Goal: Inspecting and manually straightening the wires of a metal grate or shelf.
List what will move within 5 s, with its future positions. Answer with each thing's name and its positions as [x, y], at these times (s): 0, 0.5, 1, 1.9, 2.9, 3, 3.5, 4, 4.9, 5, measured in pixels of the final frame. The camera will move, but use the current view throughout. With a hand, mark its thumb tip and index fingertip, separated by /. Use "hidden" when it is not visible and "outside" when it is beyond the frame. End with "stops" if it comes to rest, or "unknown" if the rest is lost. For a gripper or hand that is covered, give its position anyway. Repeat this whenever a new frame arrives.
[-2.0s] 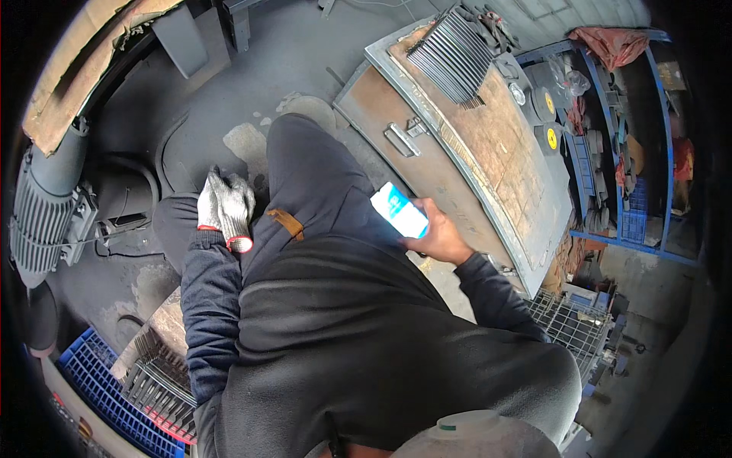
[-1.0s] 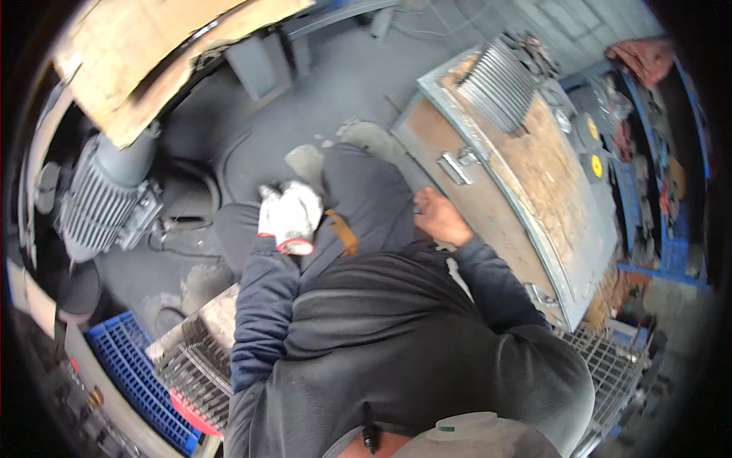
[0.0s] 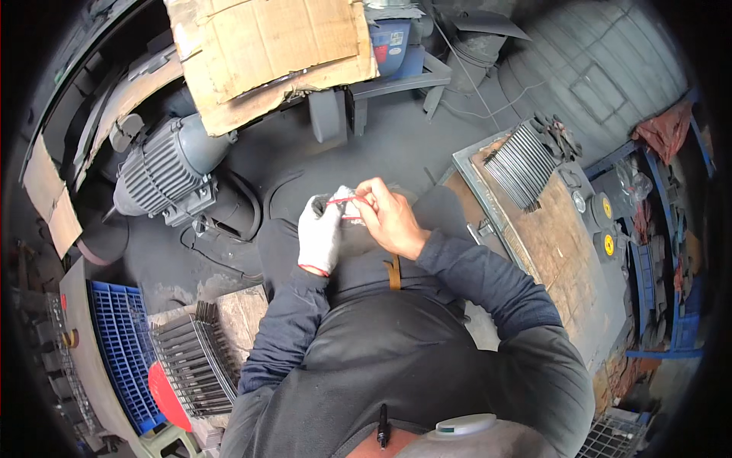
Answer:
metal wire grate: [190, 364] [190, 364] [190, 364] [190, 364] [212, 373] [212, 374] [202, 325] [362, 176] [323, 190] [331, 185]
left hand: [337, 196]/[341, 198] [375, 201]/[371, 194] [350, 202]/[342, 200] [261, 300]/[250, 299] [223, 413]/[226, 406] [216, 414]/[219, 406] [196, 372]/[194, 366] [330, 183]/[325, 185] [289, 191]/[288, 196] [297, 185]/[295, 192]
right hand: [359, 205]/[361, 196] [367, 184]/[351, 179] [288, 176]/[285, 166] [198, 318]/[172, 284] [194, 328]/[196, 318] [195, 327]/[195, 318] [212, 277]/[203, 269] [389, 150]/[388, 149] [349, 164]/[351, 164] [361, 160]/[363, 162]

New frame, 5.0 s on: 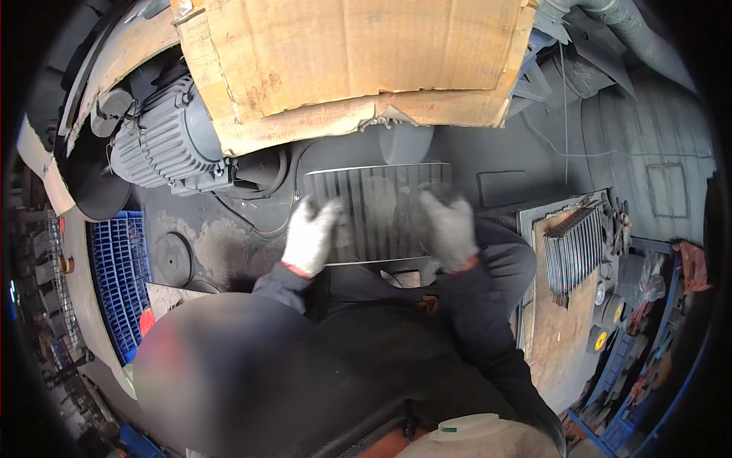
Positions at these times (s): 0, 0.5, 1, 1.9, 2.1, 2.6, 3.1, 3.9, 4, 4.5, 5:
metal wire grate: [380, 213] [398, 213] [422, 215] [420, 210] [440, 222] [439, 225] [438, 214] [361, 215] [402, 212] [337, 234] [398, 213]
left hand: [338, 202]/[334, 205] [359, 195]/[356, 193] [382, 195]/[383, 196] [359, 234]/[302, 194] [368, 226]/[331, 200] [407, 203]/[401, 197] [400, 195]/[396, 189] [331, 193]/[334, 194] [368, 188]/[368, 190] [295, 227]/[293, 213] [351, 212]/[344, 204]
right hand: [425, 194]/[427, 195] [455, 198]/[448, 201] [488, 198]/[469, 193] [452, 239]/[456, 219] [466, 253]/[458, 237] [488, 212]/[486, 206] [480, 200]/[479, 196] [425, 190]/[419, 198] [459, 195]/[451, 199] [386, 209]/[386, 199] [446, 212]/[450, 197]

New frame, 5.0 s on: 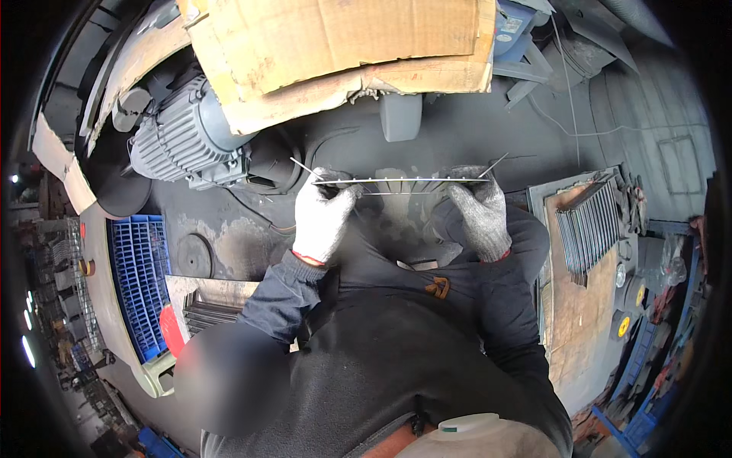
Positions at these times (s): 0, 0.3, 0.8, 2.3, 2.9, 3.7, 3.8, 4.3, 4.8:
metal wire grate: [400, 185] [442, 188] [390, 178] [591, 221] stops
metal wire grate: [210, 317] [210, 317] [210, 317] [208, 337] [197, 331] [433, 189] [401, 190] [390, 194] [381, 191]
left hand: [356, 190]/[349, 183] [402, 179]/[397, 169] [349, 166]/[354, 171] [169, 339]/[169, 332] [133, 315]/[124, 295] [386, 175]/[384, 169] [358, 178]/[357, 173] [352, 180]/[350, 179] [343, 173]/[345, 175]
right hand: [450, 186]/[453, 171] [481, 166]/[482, 159] [446, 155]/[438, 157] [591, 239]/[599, 213] [567, 215]/[582, 201] [473, 177]/[471, 178] [443, 174]/[440, 173] [438, 175]/[435, 170] [437, 170]/[429, 170]

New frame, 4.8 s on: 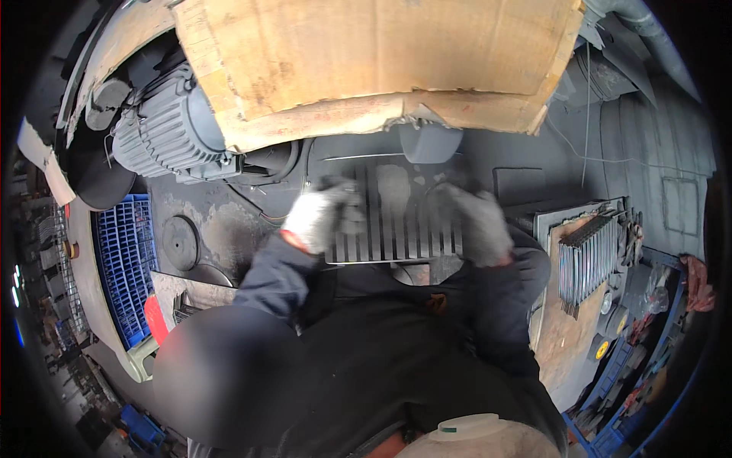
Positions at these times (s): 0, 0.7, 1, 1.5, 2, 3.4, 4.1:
metal wire grate: [391, 210] [321, 225] [360, 265] [443, 224] [446, 232] [397, 209] [316, 227]
left hand: [350, 184]/[352, 184] [273, 204]/[271, 205] [356, 269]/[341, 247] [386, 234]/[374, 224] [415, 225]/[407, 209] [356, 192]/[358, 192] [274, 225]/[273, 217]
right hand: [453, 193]/[444, 191] [379, 217]/[380, 205] [407, 262]/[404, 234] [512, 261]/[520, 237] [499, 213]/[498, 205] [451, 196]/[445, 190] [366, 202]/[363, 197]

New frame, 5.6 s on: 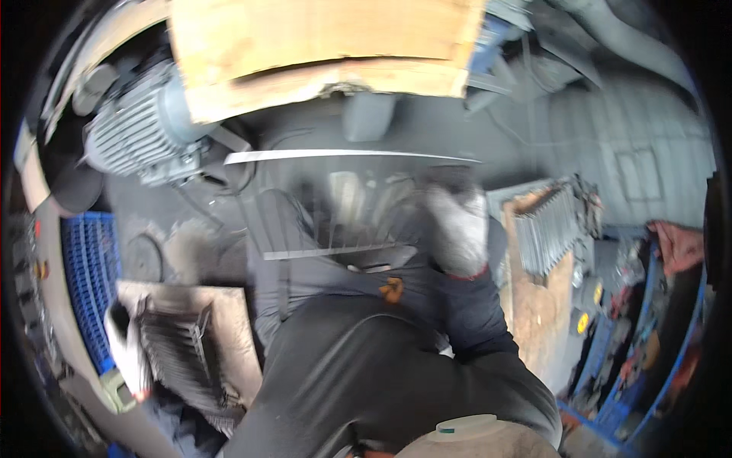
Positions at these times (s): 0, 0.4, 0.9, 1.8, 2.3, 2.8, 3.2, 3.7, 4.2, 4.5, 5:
metal wire grate: [349, 206] [597, 211] [546, 225] [547, 232] stops
metal wire grate: [177, 349] [177, 349] [174, 347] [269, 251] [390, 202] [348, 198] [339, 201] [347, 199] [369, 196] [290, 219] [331, 206]
left hand: [135, 322]/[120, 304] [136, 338]/[135, 331] [129, 327]/[126, 320] [207, 271]/[195, 238] [349, 188]/[344, 178] [310, 180]/[308, 182] [300, 182]/[298, 186] [303, 177]/[305, 180] [326, 172]/[328, 176] [248, 216]/[244, 205] [278, 210]/[267, 200]
right hand: [438, 186]/[434, 172] [598, 252]/[605, 245] [553, 236]/[559, 222] [373, 252]/[395, 181] [439, 193]/[434, 187] [395, 173]/[392, 170] [384, 174]/[385, 173] [398, 176]/[393, 174] [417, 166]/[412, 172] [336, 193]/[334, 186] [378, 226]/[393, 192]

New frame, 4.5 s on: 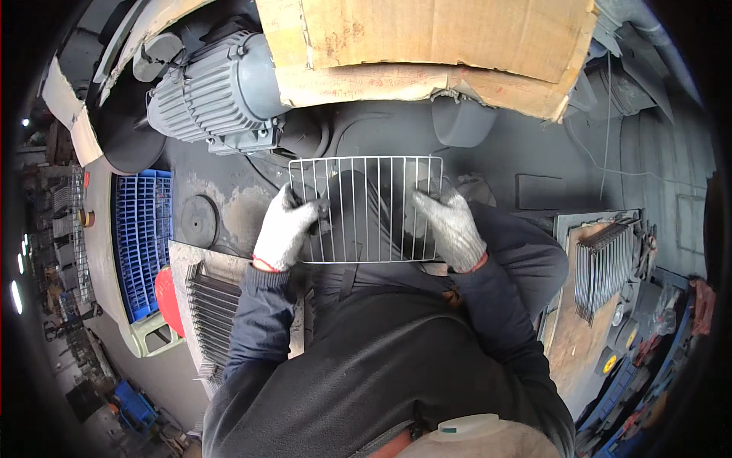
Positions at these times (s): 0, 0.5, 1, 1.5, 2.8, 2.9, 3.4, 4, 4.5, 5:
metal wire grate: [366, 210] [414, 211] [399, 212] [470, 186] [416, 190] [427, 190] [384, 193] [435, 242] [462, 239] [456, 234]
left hand: [323, 202]/[320, 190] [359, 204]/[350, 193] [358, 207]/[346, 191] [415, 208]/[400, 183] [398, 170]/[396, 173] [400, 167]/[398, 169] [336, 171]/[340, 175] [387, 223]/[386, 212] [409, 228]/[403, 212] [393, 223]/[387, 204]
right hand: [418, 193]/[416, 185] [457, 236]/[477, 204] [446, 255]/[500, 234] [478, 238]/[482, 211] [481, 172]/[475, 179] [485, 175]/[480, 182] [449, 174]/[432, 178] [500, 233]/[494, 215] [511, 254]/[513, 234] [508, 251]/[518, 236]

